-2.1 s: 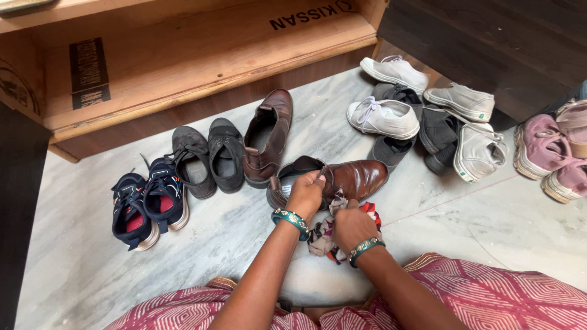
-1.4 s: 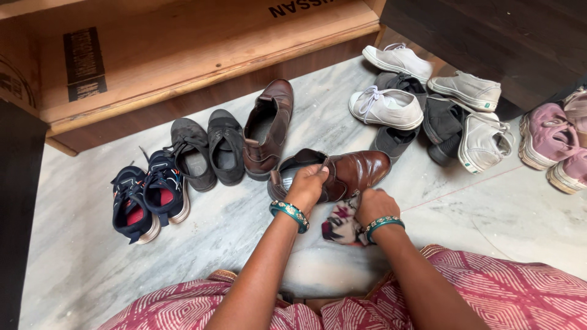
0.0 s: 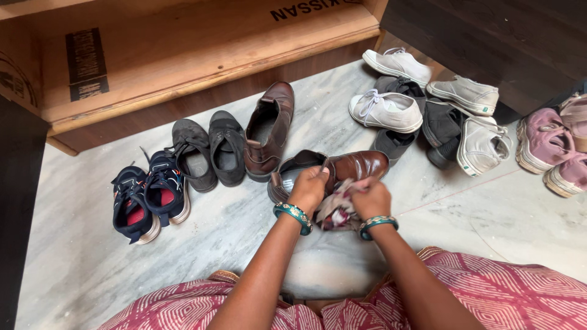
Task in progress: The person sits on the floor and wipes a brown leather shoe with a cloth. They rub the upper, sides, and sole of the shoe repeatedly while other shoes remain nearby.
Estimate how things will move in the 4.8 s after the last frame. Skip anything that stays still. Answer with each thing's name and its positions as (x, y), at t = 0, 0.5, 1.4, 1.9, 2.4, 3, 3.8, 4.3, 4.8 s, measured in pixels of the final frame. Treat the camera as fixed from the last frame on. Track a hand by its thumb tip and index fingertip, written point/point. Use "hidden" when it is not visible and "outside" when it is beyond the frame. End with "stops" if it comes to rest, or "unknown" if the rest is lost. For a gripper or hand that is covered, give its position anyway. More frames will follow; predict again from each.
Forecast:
brown leather boot: (332, 174) (333, 173) (334, 177) (330, 182) (330, 180) (332, 180) (328, 182) (332, 182) (325, 184)
multicolored patterned cloth: (338, 207) (329, 211) (375, 182) (370, 186) (371, 193) (358, 221) (365, 198) (357, 214) (361, 201)
left hand: (328, 169)/(335, 176) (328, 169)/(337, 173) (341, 166)/(345, 185) (332, 189)/(330, 192) (324, 195)/(322, 189) (323, 193)/(321, 188) (325, 193)/(323, 189) (323, 193)/(322, 189) (324, 193)/(325, 194)
right hand: (352, 187)/(357, 186) (334, 202)/(339, 193) (393, 157)/(392, 148) (377, 155)/(372, 147) (379, 170)/(375, 160) (361, 191)/(363, 190) (368, 167)/(368, 158) (365, 195)/(362, 189) (358, 168)/(352, 159)

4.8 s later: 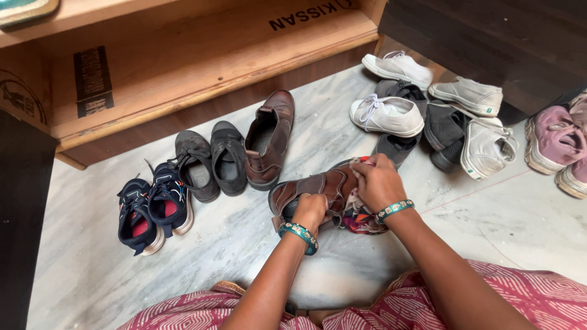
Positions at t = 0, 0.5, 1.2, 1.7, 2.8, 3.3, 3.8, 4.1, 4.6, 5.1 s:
brown leather boot: (326, 191) (325, 190) (330, 190) (336, 183) (332, 117) stops
brown leather boot: (269, 139) (269, 139) (269, 139) (269, 139) (274, 119) (277, 169) (304, 180) (310, 191) (305, 192) (298, 188)
multicolored patterned cloth: (361, 207) (364, 208) (377, 202) (388, 211) (366, 215) (363, 197) (342, 213) (343, 203) (342, 206) (335, 213)
left hand: (325, 200)/(326, 201) (326, 199)/(329, 205) (323, 196)/(323, 205) (344, 209)/(334, 194) (298, 115)/(286, 104) (270, 158)/(262, 150) (316, 205)/(322, 209) (330, 202)/(317, 199) (313, 193)/(320, 209) (308, 190)/(331, 204)
right hand: (358, 174)/(352, 165) (361, 178)/(352, 165) (398, 166)/(390, 159) (408, 179)/(406, 173) (356, 191)/(367, 175) (372, 181)/(374, 156) (336, 228)/(320, 198) (343, 206)/(340, 188) (346, 205)/(341, 186) (336, 234)/(326, 201)

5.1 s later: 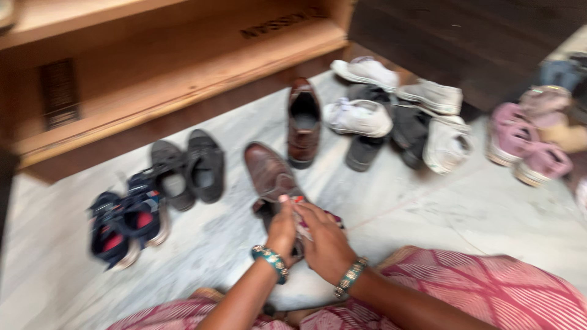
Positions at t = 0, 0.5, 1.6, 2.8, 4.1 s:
brown leather boot: (274, 192) (287, 191) (274, 213) (275, 207) (276, 202)
multicolored patterned cloth: (307, 215) (324, 208) (308, 176) (321, 185) (306, 214)
left hand: (282, 194)/(306, 207) (305, 237)/(308, 234) (293, 169)/(309, 178) (289, 167)/(305, 169) (276, 196)/(276, 196)
right hand: (310, 235)/(299, 204) (325, 201)/(324, 191) (325, 185)/(314, 157) (327, 184)/(326, 160) (304, 208)/(306, 194)

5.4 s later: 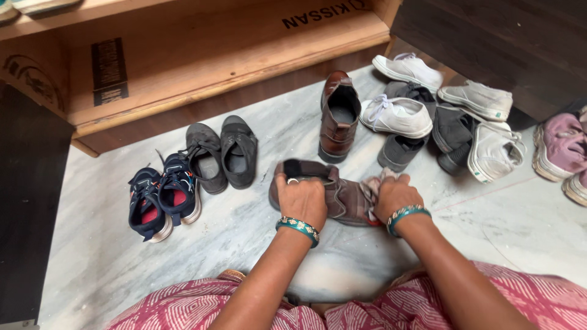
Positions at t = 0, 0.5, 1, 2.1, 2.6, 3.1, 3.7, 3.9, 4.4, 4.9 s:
multicolored patterned cloth: (374, 194) (344, 201) (355, 213) (349, 201) (350, 207) (349, 210) (353, 213) (352, 212) (362, 182) (352, 187)
left hand: (315, 193)/(315, 194) (335, 202)/(325, 208) (338, 201)/(328, 208) (331, 205)/(331, 206) (332, 205)/(331, 207) (331, 203)/(331, 205) (335, 202)/(332, 207) (336, 202)/(332, 206) (335, 189)/(328, 196) (333, 191)/(329, 196)
right hand: (376, 203)/(390, 184) (353, 215)/(348, 196) (359, 202)/(349, 189) (359, 219)/(361, 208) (356, 217)/(356, 183) (359, 215)/(361, 210) (357, 224)/(359, 181) (361, 212)/(362, 201) (362, 184)/(369, 161) (358, 197)/(349, 171)

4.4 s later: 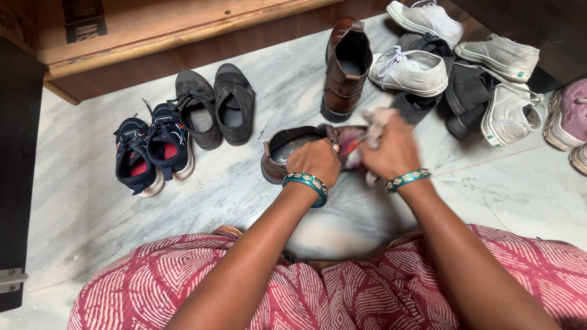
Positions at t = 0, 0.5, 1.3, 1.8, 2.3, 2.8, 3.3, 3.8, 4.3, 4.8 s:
multicolored patterned cloth: (365, 140) (353, 147) (346, 147) (354, 140) (344, 141) (350, 142) (345, 142) (351, 141) (345, 143) (356, 149)
right hand: (365, 143)/(375, 118) (358, 158)/(352, 130) (351, 171)/(344, 140) (360, 161)/(357, 138) (354, 161)/(348, 143) (358, 159)/(358, 118) (344, 153)/(339, 135) (360, 158)/(359, 139) (350, 153)/(345, 139) (361, 157)/(366, 145)

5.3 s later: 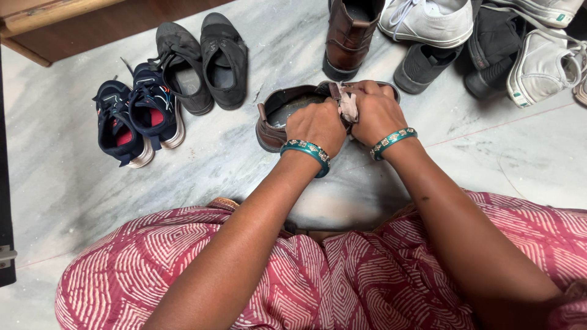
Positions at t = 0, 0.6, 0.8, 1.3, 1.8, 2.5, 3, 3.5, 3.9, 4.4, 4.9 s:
multicolored patterned cloth: (348, 107) (360, 129) (351, 114) (347, 101) (349, 109) (348, 109) (348, 99) (351, 116) (352, 103) (357, 111) (353, 103)
right hand: (356, 124)/(345, 95) (362, 133)/(371, 122) (362, 133)/(365, 120) (358, 115)/(356, 100) (359, 124)/(362, 109) (351, 120)/(361, 111) (353, 98)/(351, 89) (356, 124)/(363, 114) (353, 112)/(367, 100) (357, 113)/(364, 106) (356, 117)/(366, 102)

